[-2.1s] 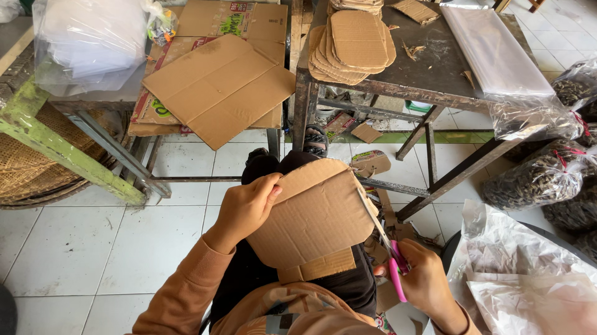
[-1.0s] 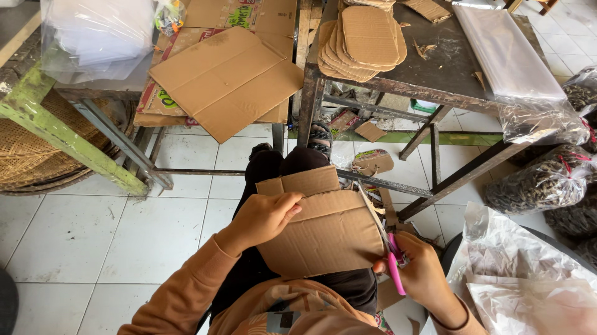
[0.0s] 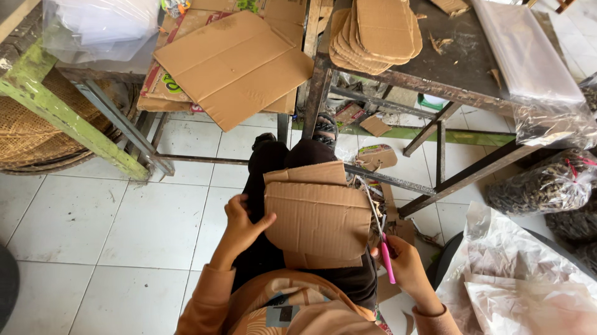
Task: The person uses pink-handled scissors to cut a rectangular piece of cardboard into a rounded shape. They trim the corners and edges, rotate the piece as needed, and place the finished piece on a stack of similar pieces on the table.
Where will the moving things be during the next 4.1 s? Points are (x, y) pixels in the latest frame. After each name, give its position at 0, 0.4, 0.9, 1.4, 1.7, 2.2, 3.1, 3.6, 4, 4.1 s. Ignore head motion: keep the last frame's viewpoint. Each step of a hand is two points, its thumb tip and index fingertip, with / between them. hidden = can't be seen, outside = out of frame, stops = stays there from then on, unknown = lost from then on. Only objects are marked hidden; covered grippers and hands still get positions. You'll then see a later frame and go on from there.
pink-handled scissors: (382, 240) (380, 243) (372, 232) (377, 241) (400, 244) (470, 248) hidden hidden hidden hidden
cardboard piece with rounded corners: (317, 221) (313, 205) (316, 193) (225, 221) (246, 204) (278, 177) (278, 177) (288, 140) stops
rectangular cardboard piece: (311, 174) (311, 174) (311, 174) (311, 174) (311, 174) (410, 209) hidden hidden hidden hidden
left hand: (276, 210)/(246, 190) (253, 200)/(256, 196) (316, 238)/(320, 201) (275, 194)/(302, 195) (276, 207)/(265, 208) (275, 185)/(261, 182) (275, 182)/(254, 166) (281, 136)/(292, 113) (287, 136)/(303, 113) (281, 135)/(303, 114)
right hand: (372, 250)/(375, 248) (369, 256)/(369, 257) (361, 245)/(351, 246) (361, 248)/(365, 255) (384, 253)/(378, 255) (431, 248)/(457, 250) (401, 143)/(403, 146) (425, 148)/(429, 149) (418, 153)/(425, 152) (413, 154)/(420, 152)

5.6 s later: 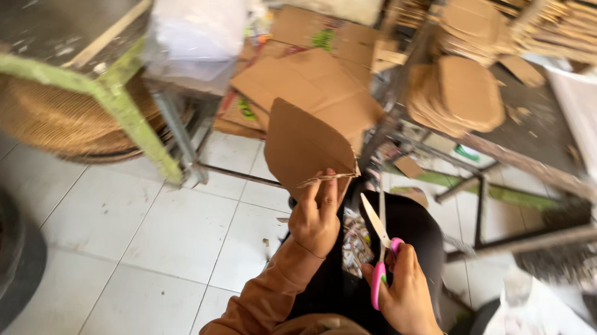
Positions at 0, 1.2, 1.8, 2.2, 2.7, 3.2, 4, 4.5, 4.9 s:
pink-handled scissors: (384, 247) (379, 228) (375, 247) (380, 260) (390, 259) (383, 265) (387, 272) (406, 278) (423, 266)
cardboard piece with rounded corners: (328, 177) (319, 183) (336, 198) (329, 193) (356, 188) (360, 191) (376, 213) (385, 247) (346, 203)
rectangular cardboard piece: (308, 147) (201, 99) stops
left hand: (335, 185)/(332, 171) (338, 220)/(358, 204) (343, 260)/(303, 220) (341, 285)/(355, 258) (353, 246)/(355, 244) (342, 246)/(341, 242) (339, 261)/(338, 248) (340, 290)/(344, 271) (329, 250)/(330, 255)
right hand: (365, 266)/(392, 254) (363, 237)/(383, 245) (364, 255)/(364, 263) (364, 281)/(358, 268) (383, 284)/(366, 272) (377, 290)/(362, 274) (385, 288)/(363, 274) (407, 268)/(382, 270) (428, 272)/(390, 258)

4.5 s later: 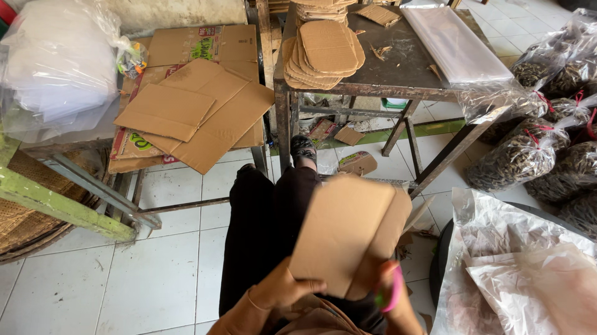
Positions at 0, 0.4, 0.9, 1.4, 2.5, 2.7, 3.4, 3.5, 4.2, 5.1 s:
pink-handled scissors: (394, 265) (403, 251) (351, 264) (348, 258) (349, 260) (356, 262) (361, 265) (360, 262) (366, 267) (371, 258)
cardboard piece with rounded corners: (349, 236) (305, 198) (289, 192) (296, 198) (291, 198) (300, 195) (309, 193) (308, 190) (322, 213) (328, 228)
left hand: (327, 287)/(328, 267) (312, 249)/(314, 253) (307, 243)/(308, 239) (324, 247)/(327, 242) (321, 246)/(324, 252) (329, 251)/(333, 262) (317, 253)/(317, 244) (314, 251)/(314, 238) (321, 270)/(322, 257) (319, 284)/(319, 264)
right hand: (393, 255)/(371, 260) (407, 255)/(373, 248) (337, 287)/(335, 265) (343, 279)/(330, 263) (344, 284)/(333, 277) (351, 290)/(337, 275) (355, 286)/(347, 282) (354, 285)/(347, 279) (364, 282)/(347, 265) (365, 268)/(352, 265)

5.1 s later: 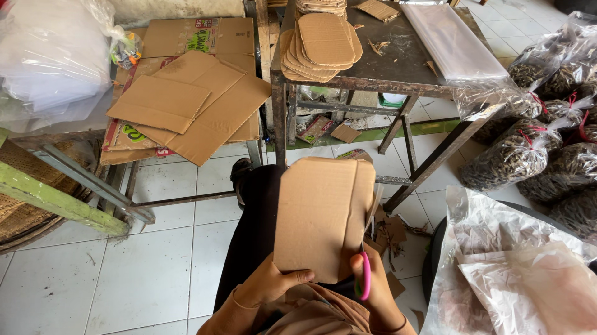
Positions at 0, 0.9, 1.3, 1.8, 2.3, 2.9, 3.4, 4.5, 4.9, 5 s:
pink-handled scissors: (364, 251) (373, 241) (376, 237) (368, 246) (364, 244) (354, 245) (372, 241) (359, 252) (365, 247) (366, 246)
cardboard piece with rounded corners: (323, 220) (329, 232) (325, 233) (302, 235) (295, 199) (297, 195) (296, 192) (300, 204) (307, 208) (308, 208)
left hand: (311, 275)/(312, 256) (311, 284)/(309, 272) (305, 284)/(307, 266) (263, 276)/(269, 257) (239, 205)/(246, 194) (315, 226)/(316, 220) (311, 219)/(311, 213) (316, 232)/(317, 223) (321, 238)/(323, 227) (323, 237)/(324, 227)
right hand: (358, 260)/(345, 258) (366, 251)/(358, 258) (370, 248)/(365, 254) (356, 264)/(352, 249) (351, 255)/(352, 254) (339, 257)/(339, 255) (363, 253)/(346, 248) (343, 263)/(347, 265) (352, 260)/(351, 258) (352, 258)/(350, 258)

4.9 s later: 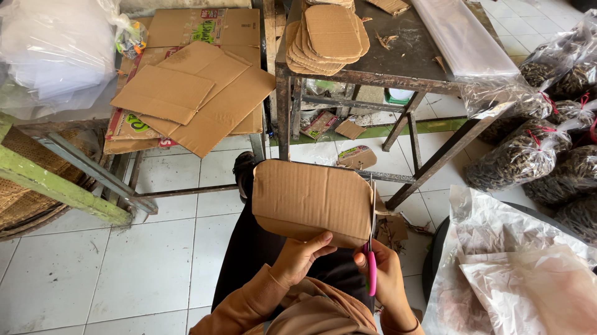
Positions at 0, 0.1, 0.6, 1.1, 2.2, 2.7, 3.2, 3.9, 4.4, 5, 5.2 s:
pink-handled scissors: (370, 245) (371, 244) (378, 248) (382, 238) (344, 253) (349, 257) (354, 258) (350, 261) (351, 252) (356, 242) (356, 236)
cardboard piece with rounded corners: (312, 203) (313, 203) (320, 211) (302, 201) (289, 184) (299, 193) (313, 202) (317, 215) (316, 221) (321, 228) (317, 225)
left hand: (326, 234)/(328, 223) (327, 233)/(329, 223) (330, 241)/(331, 230) (310, 235)/(313, 233) (276, 195)/(261, 188) (285, 204)/(271, 194) (294, 210)/(280, 198) (296, 224)/(278, 209) (295, 233)/(274, 215) (301, 239)/(281, 220) (298, 235)/(279, 216)
right hand: (357, 257)/(355, 255) (357, 256)/(354, 255) (363, 257)/(361, 241) (370, 253)/(361, 236) (331, 262)/(336, 271) (334, 270)/(338, 267) (341, 271)/(339, 270) (342, 269)/(331, 261) (342, 259)/(331, 246) (353, 257)/(340, 243) (347, 248)/(347, 255)

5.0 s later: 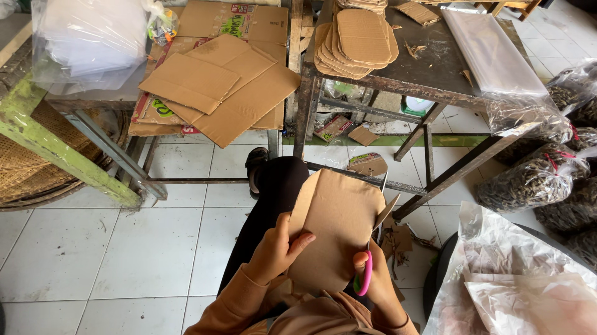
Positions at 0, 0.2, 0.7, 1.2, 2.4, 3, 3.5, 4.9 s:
pink-handled scissors: (368, 247) (367, 241) (376, 240) (375, 244) (360, 251) (363, 250) (366, 248) (349, 249)
cardboard piece with rounded corners: (334, 229) (330, 225) (315, 231) (310, 215) (309, 201) (308, 215) (308, 212) (311, 175)
left hand: (313, 238)/(295, 217) (310, 234)/(293, 214) (301, 237)/(289, 214) (235, 182)/(275, 185) (338, 235)/(339, 238) (337, 247)/(338, 244) (331, 250)/(333, 239) (288, 189)/(277, 174)
right hand: (365, 261)/(351, 246) (358, 251)/(356, 259) (357, 259)/(369, 250) (364, 255)/(358, 257) (357, 267)/(341, 255) (357, 261)/(340, 258) (358, 261)/(346, 251) (337, 261)/(332, 257)

